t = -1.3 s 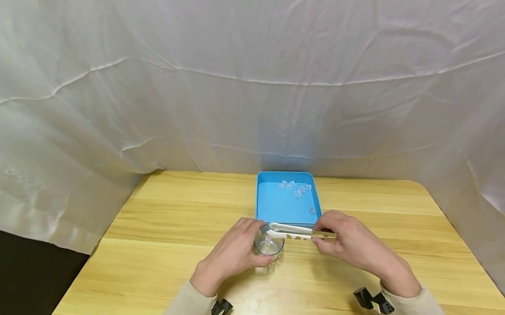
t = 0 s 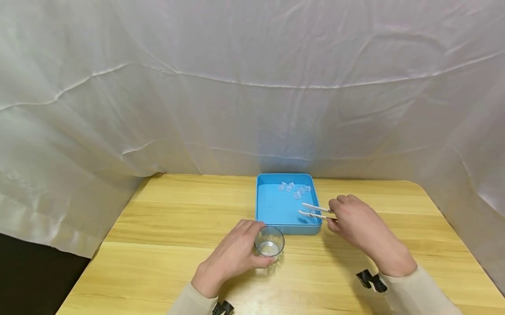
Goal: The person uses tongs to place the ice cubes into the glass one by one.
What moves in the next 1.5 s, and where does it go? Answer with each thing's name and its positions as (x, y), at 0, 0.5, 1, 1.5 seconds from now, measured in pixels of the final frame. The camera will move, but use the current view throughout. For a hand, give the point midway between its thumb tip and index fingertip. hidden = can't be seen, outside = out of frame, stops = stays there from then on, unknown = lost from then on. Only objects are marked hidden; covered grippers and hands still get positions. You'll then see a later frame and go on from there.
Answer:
white-tipped metal tongs: (322, 213) (317, 213) (310, 213) (310, 207)
right hand: (334, 218) (330, 213) (324, 209) (321, 204)

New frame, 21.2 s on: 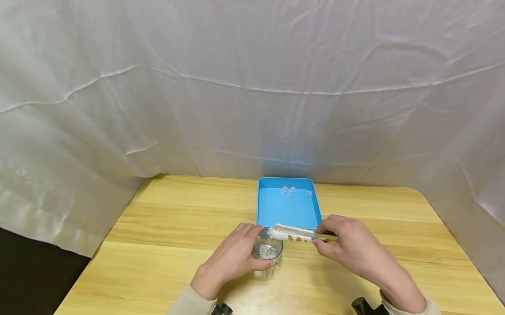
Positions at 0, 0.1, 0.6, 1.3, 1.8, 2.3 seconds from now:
white-tipped metal tongs: (304, 234) (302, 238) (304, 231) (313, 214) stops
right hand: (316, 241) (315, 242) (316, 237) (324, 221) (325, 223) (323, 226)

